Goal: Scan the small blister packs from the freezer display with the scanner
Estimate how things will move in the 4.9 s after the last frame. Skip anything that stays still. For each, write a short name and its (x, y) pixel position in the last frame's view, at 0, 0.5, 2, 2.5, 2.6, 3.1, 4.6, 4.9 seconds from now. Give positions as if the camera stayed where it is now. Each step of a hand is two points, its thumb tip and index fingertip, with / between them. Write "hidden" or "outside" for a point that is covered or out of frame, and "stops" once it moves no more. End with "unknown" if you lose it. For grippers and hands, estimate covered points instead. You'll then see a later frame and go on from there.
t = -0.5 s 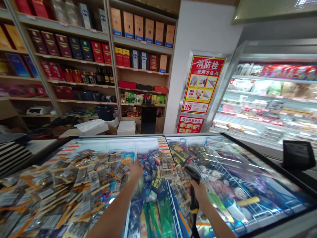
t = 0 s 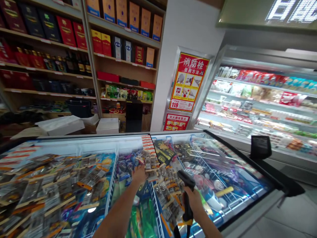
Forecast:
black and yellow barcode scanner: (187, 184) (160, 182) (154, 173) (174, 175) (174, 176) (177, 183) (125, 175) (149, 169)
small clear packet with orange edge: (149, 165) (126, 173) (24, 205) hidden hidden hidden hidden hidden
small clear packet with orange edge: hidden hidden hidden hidden hidden (146, 163) (64, 177) (35, 192)
left hand: (145, 176)/(145, 169) (123, 181)/(123, 178) (30, 205)/(15, 208) (89, 172)/(88, 165) (110, 167)/(110, 158) (142, 171)/(140, 167) (57, 189)/(60, 185) (26, 203)/(19, 204)
right hand: (184, 186)/(184, 196) (156, 186)/(155, 199) (151, 177)/(151, 186) (171, 178)/(171, 187) (171, 179)/(171, 188) (173, 186)/(172, 195) (120, 181)/(119, 191) (145, 172)/(144, 183)

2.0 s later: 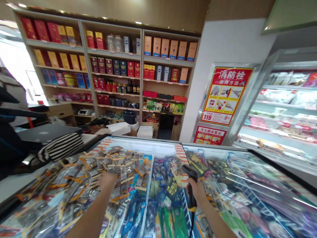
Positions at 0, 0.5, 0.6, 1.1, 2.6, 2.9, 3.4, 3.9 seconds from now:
black and yellow barcode scanner: (191, 176) (210, 185) (210, 186) (214, 193) (171, 169) (187, 170) (214, 183) (215, 185)
small clear packet with orange edge: hidden hidden hidden (180, 168) (129, 161) (116, 166) hidden hidden
left hand: (115, 172)/(109, 171) (142, 162)/(141, 157) (154, 162)/(154, 156) (176, 174)/(174, 170) (126, 167)/(126, 166) (113, 171)/(110, 170) (155, 158)/(153, 153) (177, 170)/(178, 167)
right hand: (188, 179)/(188, 186) (207, 187)/(207, 195) (207, 188)/(207, 196) (210, 195)/(209, 204) (168, 171)/(166, 178) (184, 172)/(184, 180) (210, 184)/(210, 192) (211, 187)/(211, 193)

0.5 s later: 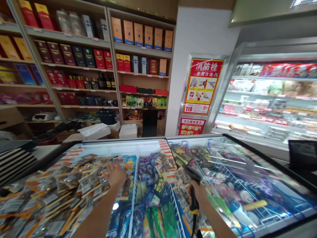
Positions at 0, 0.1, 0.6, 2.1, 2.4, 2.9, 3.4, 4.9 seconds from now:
black and yellow barcode scanner: (193, 178) (193, 179) (197, 185) (151, 172) (169, 169) (196, 175) (197, 178) (149, 172)
small clear packet with orange edge: hidden hidden (164, 165) (104, 172) (87, 181) hidden hidden hidden
small clear packet with orange edge: hidden hidden hidden hidden hidden hidden (163, 159) (129, 162)
left hand: (121, 169)/(119, 163) (136, 166)/(135, 158) (162, 172)/(159, 168) (100, 180)/(101, 178) (82, 188)/(78, 188) (136, 161)/(134, 155) (161, 168)/(163, 164) (126, 165)/(127, 163)
right hand: (190, 181)/(191, 188) (190, 182)/(190, 190) (193, 188)/(192, 197) (147, 177)/(146, 185) (166, 172)/(166, 181) (193, 177)/(193, 185) (194, 180)/(193, 187) (145, 177)/(144, 185)

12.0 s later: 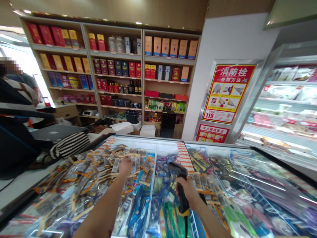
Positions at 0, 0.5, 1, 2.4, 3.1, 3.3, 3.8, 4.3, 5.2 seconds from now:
black and yellow barcode scanner: (179, 175) (206, 186) (235, 198) (180, 183) (196, 180) (211, 186) (245, 209) (252, 218) (193, 192)
small clear packet with orange edge: hidden hidden (189, 176) hidden (133, 161) (132, 164) hidden hidden hidden
small clear packet with orange edge: hidden hidden hidden hidden hidden hidden (209, 220) (198, 204) (159, 173)

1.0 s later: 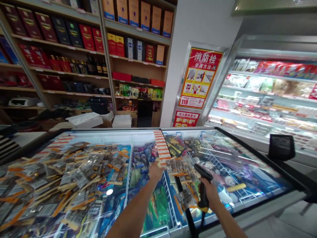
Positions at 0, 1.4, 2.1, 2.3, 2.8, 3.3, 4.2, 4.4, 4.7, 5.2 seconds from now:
black and yellow barcode scanner: (204, 177) (152, 181) (170, 170) (184, 172) (211, 184) (216, 190) (166, 188) (170, 181) (188, 178) (212, 180)
small clear packet with orange edge: (165, 164) hidden (96, 164) (94, 168) hidden hidden hidden hidden hidden hidden
small clear packet with orange edge: hidden hidden hidden hidden (183, 200) (173, 189) (131, 171) (121, 171) (110, 180) hidden
right hand: (199, 178)/(200, 187) (149, 188)/(149, 196) (167, 174)/(168, 183) (181, 175)/(182, 184) (207, 185)/(209, 194) (211, 191)/(213, 200) (163, 198)/(161, 203) (167, 189)/(167, 198) (185, 180)/(186, 189) (208, 182)/(210, 191)

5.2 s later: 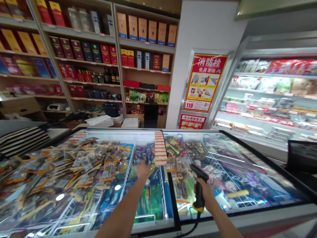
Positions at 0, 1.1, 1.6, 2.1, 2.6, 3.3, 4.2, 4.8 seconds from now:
black and yellow barcode scanner: (200, 177) (171, 164) (151, 163) (157, 161) (189, 166) (205, 173) (162, 162) (159, 160)
small clear packet with orange edge: hidden (149, 156) (136, 154) (123, 156) (114, 158) hidden hidden hidden
small clear packet with orange edge: hidden hidden hidden hidden hidden (177, 171) (142, 155) (116, 157)
left hand: (149, 166)/(145, 161) (147, 162)/(147, 159) (132, 161)/(134, 158) (120, 165)/(122, 162) (114, 160)/(108, 159) (174, 168)/(168, 166) (137, 161)/(138, 161) (111, 164)/(112, 164)
right hand: (196, 178)/(196, 186) (168, 167)/(169, 175) (148, 167)/(147, 176) (154, 164)/(154, 173) (186, 168)/(186, 175) (200, 174)/(202, 180) (159, 166)/(159, 175) (156, 164)/(155, 173)

